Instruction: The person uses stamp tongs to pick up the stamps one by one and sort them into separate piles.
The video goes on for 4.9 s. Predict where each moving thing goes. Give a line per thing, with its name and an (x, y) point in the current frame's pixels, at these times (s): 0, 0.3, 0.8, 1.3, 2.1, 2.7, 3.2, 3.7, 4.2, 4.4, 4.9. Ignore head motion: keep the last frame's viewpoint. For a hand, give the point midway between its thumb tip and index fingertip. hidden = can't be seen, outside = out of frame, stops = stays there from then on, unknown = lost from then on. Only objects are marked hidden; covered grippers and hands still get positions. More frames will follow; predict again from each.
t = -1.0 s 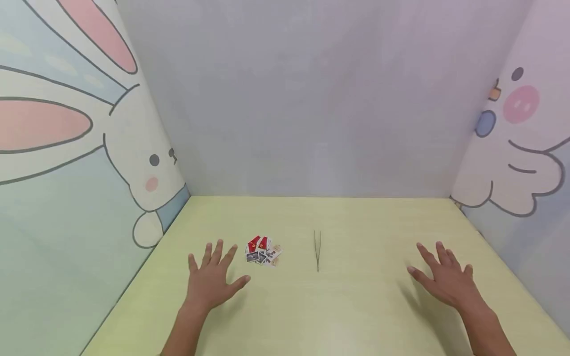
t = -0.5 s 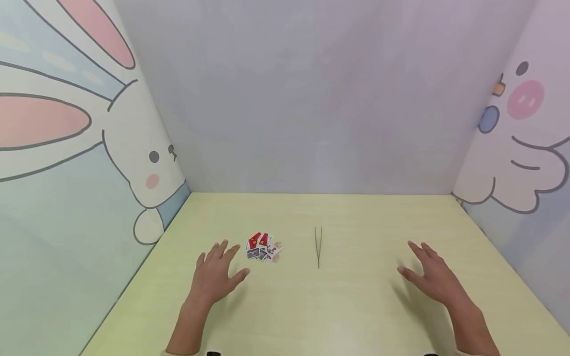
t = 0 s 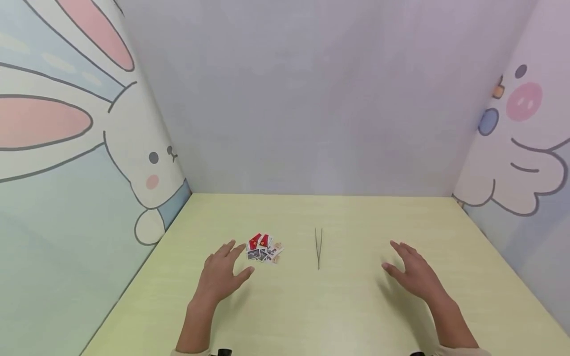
left hand: (246, 261) (251, 260) (254, 261) (262, 263) (266, 269) (269, 268) (272, 270) stops
right hand: (391, 256) (382, 253) (364, 254) (349, 255) (330, 251) (323, 248) (319, 252) (317, 256) (320, 252) stops

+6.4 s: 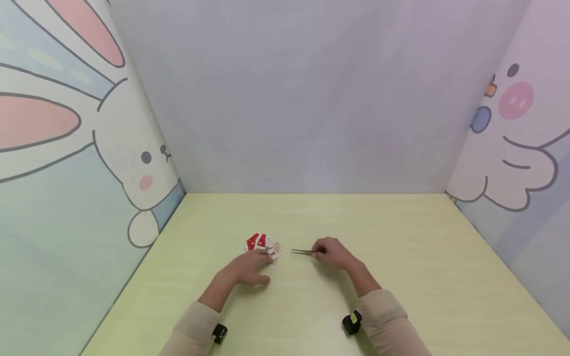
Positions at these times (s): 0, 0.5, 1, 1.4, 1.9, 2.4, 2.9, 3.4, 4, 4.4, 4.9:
metal stamp tongs: (311, 253) (304, 254) (299, 252) (299, 252) (302, 255) (306, 254) (313, 252) (320, 248) (323, 239) (322, 238) (319, 234)
white stamp with purple and orange design: (274, 250) (274, 250) (274, 250) (275, 250) (276, 251) (281, 249) (287, 248) (294, 241) (299, 232) (299, 228) (297, 224)
left hand: (269, 275) (269, 275) (269, 275) (269, 275) (268, 274) (267, 271) (267, 267) (265, 266) stops
right hand: (314, 257) (308, 258) (303, 256) (302, 257) (305, 259) (310, 260) (317, 258) (324, 254) (327, 245) (326, 242) (323, 239)

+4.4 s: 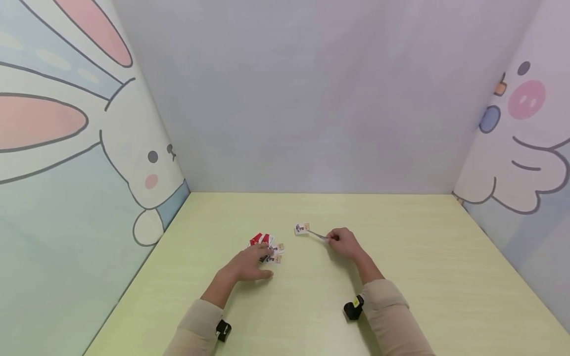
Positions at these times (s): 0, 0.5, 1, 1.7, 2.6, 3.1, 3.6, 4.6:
metal stamp tongs: (325, 238) (322, 235) (320, 234) (322, 238) (317, 244) (306, 247) (300, 250) (293, 249)
right hand: (329, 243) (326, 239) (323, 239) (325, 243) (320, 249) (309, 253) (302, 256) (295, 254)

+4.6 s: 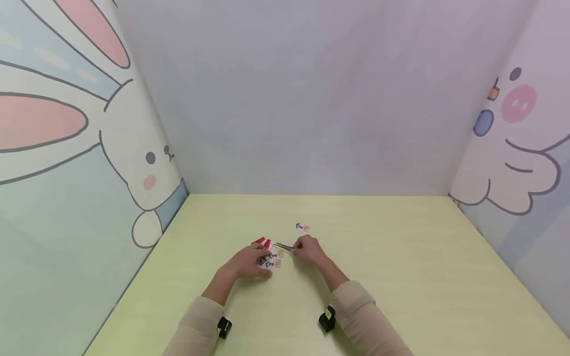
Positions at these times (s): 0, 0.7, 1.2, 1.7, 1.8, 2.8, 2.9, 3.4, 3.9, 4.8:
metal stamp tongs: (292, 249) (292, 249) (295, 249) (303, 247) (306, 246) (325, 246) (328, 245) (336, 244) (340, 242) (347, 240)
red and white stamp: (268, 244) (269, 245) (272, 242) (280, 239) (282, 238) (303, 234) (305, 233) (314, 231) (319, 228) (327, 227)
left hand: (270, 266) (269, 266) (271, 269) (270, 269) (269, 270) (259, 277) (259, 278) (260, 281) stops
right hand: (294, 254) (294, 255) (296, 254) (305, 253) (308, 253) (329, 252) (331, 251) (340, 250) (345, 248) (352, 247)

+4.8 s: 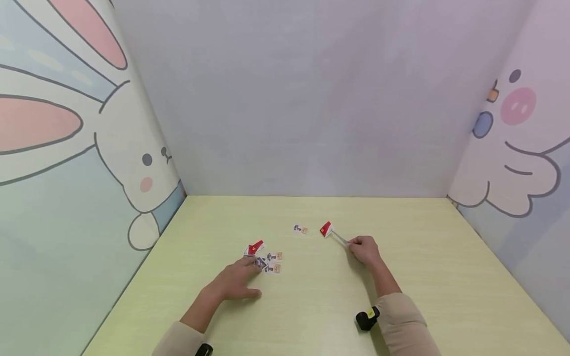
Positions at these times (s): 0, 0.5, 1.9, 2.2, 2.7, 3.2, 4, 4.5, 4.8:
metal stamp tongs: (346, 242) (347, 243) (348, 243) (344, 245) (331, 248) (319, 253) (304, 262) (294, 270) (291, 271)
right hand: (351, 249) (352, 250) (352, 249) (346, 249) (335, 254) (322, 261) (307, 269) (296, 277) (293, 278)

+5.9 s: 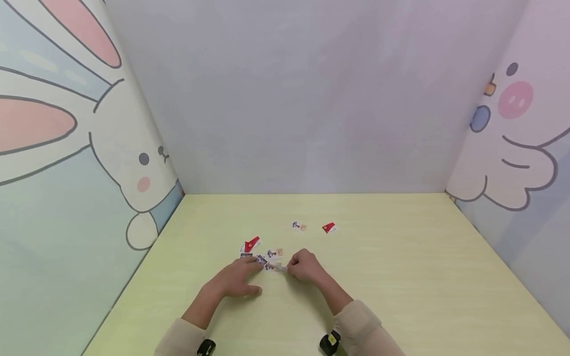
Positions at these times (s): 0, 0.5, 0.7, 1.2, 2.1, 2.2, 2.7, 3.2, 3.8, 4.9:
metal stamp tongs: (286, 268) (285, 269) (287, 265) (293, 266) (317, 267) (321, 266) (340, 262) (358, 261) (371, 258) (380, 247)
dark purple stamp: (262, 260) (262, 259) (262, 257) (269, 257) (293, 254) (296, 252) (317, 247) (335, 245) (349, 241) (363, 230)
left hand: (261, 284) (261, 283) (260, 280) (263, 278) (258, 270) (257, 270) (253, 268) (257, 268) (267, 275) (284, 288)
right hand: (288, 275) (288, 275) (290, 273) (297, 273) (322, 273) (325, 272) (346, 270) (365, 269) (377, 266) (388, 254)

